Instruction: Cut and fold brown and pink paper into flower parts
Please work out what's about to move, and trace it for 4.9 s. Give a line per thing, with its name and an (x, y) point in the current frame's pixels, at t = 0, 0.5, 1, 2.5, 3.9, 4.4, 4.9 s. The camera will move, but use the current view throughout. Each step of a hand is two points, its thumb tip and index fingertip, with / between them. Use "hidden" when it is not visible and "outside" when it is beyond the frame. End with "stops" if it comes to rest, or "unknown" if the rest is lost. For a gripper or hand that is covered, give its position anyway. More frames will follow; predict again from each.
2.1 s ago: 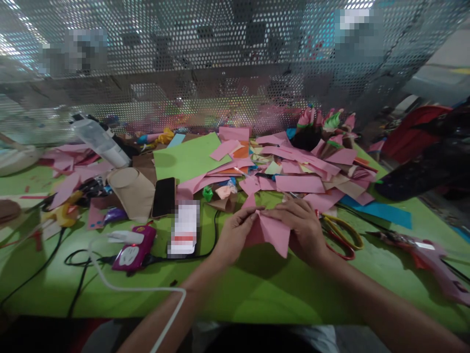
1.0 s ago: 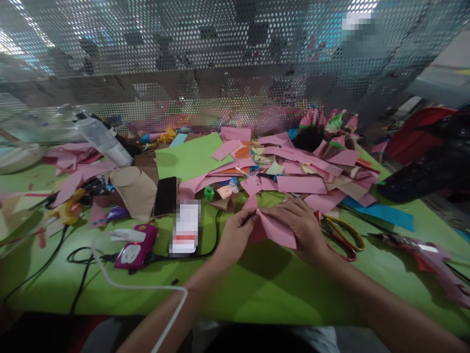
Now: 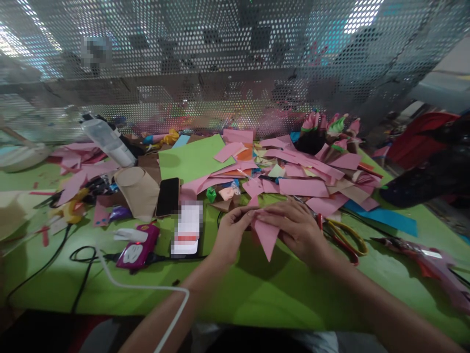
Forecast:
pink folded paper sheet: (267, 235) (264, 228) (265, 230) (267, 235) (271, 225) (267, 222) (267, 229)
left hand: (258, 211)/(257, 210) (257, 214)/(254, 214) (255, 215)/(254, 217) (260, 219)/(260, 224) (259, 211)/(261, 215) (260, 216)/(263, 213) (260, 228)/(270, 224)
right hand: (275, 221)/(258, 215) (281, 211)/(279, 208) (281, 207)/(275, 207) (276, 210)/(284, 216) (270, 216)/(265, 218) (273, 216)/(271, 212) (265, 221)/(263, 219)

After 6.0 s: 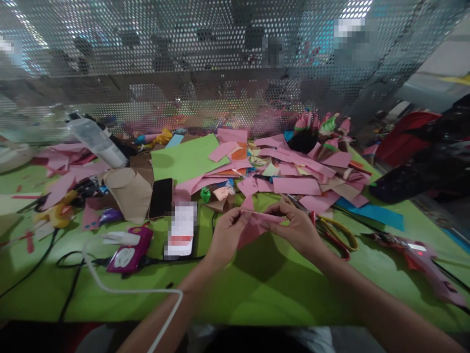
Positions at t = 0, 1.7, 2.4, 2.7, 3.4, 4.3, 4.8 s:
pink folded paper sheet: (253, 226) (256, 226) (253, 220) (254, 216) (263, 224) (261, 218) (257, 216)
right hand: (260, 221)/(264, 219) (260, 221)/(261, 222) (263, 220)/(271, 222) (261, 220)/(272, 223) (262, 216)/(265, 222) (262, 216)/(265, 221) (262, 226)/(270, 234)

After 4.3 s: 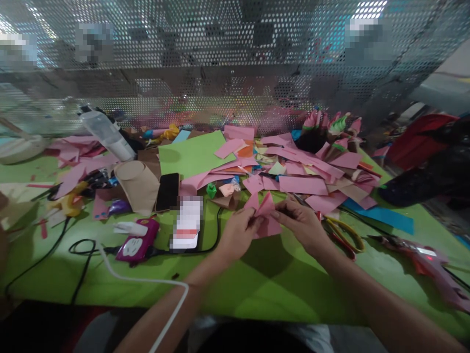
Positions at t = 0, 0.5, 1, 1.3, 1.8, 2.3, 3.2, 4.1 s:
pink folded paper sheet: (267, 216) (262, 214) (264, 225) (259, 221) (261, 218) (262, 213) (262, 212) (273, 204)
left hand: (260, 217)/(254, 228) (256, 218)/(255, 223) (258, 226)/(258, 230) (255, 221)/(255, 226) (258, 221)/(256, 231) (258, 211)/(255, 220) (261, 212)/(262, 217) (256, 203)/(261, 202)
right hand: (267, 213)/(270, 219) (267, 224)/(275, 232) (272, 230)/(275, 241) (266, 222)/(268, 233) (268, 224)/(277, 231) (274, 216)/(281, 227) (273, 215)/(273, 210) (285, 208)/(288, 204)

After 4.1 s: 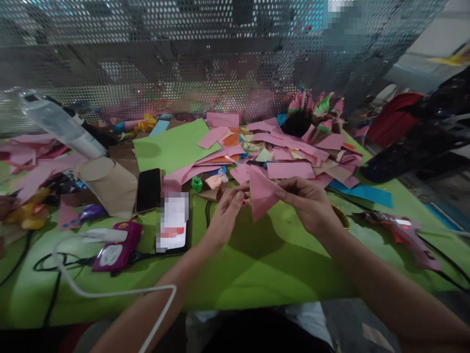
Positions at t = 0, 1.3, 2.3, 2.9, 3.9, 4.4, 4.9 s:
pink folded paper sheet: (261, 192) (266, 188) (254, 209) (253, 212) (253, 203) stops
left hand: (244, 193)/(250, 191) (275, 234)/(279, 236) (252, 205)/(255, 204) (248, 202)/(261, 202) (262, 206)/(255, 197) (263, 206)/(257, 205) (260, 207)/(261, 207)
right hand: (274, 195)/(277, 191) (278, 190)/(281, 184) (266, 203)/(262, 195) (270, 204)/(264, 200) (269, 200)/(267, 199) (265, 199)/(268, 203) (261, 204)/(264, 207)

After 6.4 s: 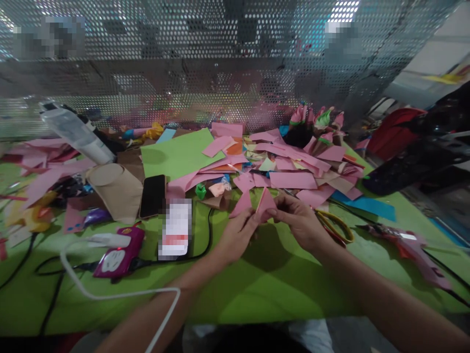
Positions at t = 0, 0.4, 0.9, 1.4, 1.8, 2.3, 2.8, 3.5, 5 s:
pink folded paper sheet: (264, 206) (263, 208) (266, 207) (269, 209) (269, 213) (271, 213) (273, 214) (263, 205) (275, 200)
left hand: (262, 213)/(258, 228) (262, 210)/(257, 230) (265, 214)/(263, 226) (267, 219)/(269, 228) (260, 217)/(264, 225) (258, 216)/(254, 230) (262, 220)/(257, 232) (256, 213)/(249, 225) (254, 212)/(256, 218)
right hand: (267, 212)/(270, 209) (267, 212)/(269, 194) (269, 210)/(272, 206) (266, 207)/(272, 209) (268, 208)/(271, 207) (273, 203)/(275, 204) (276, 201)/(280, 212) (259, 216)/(267, 223) (265, 212)/(266, 211)

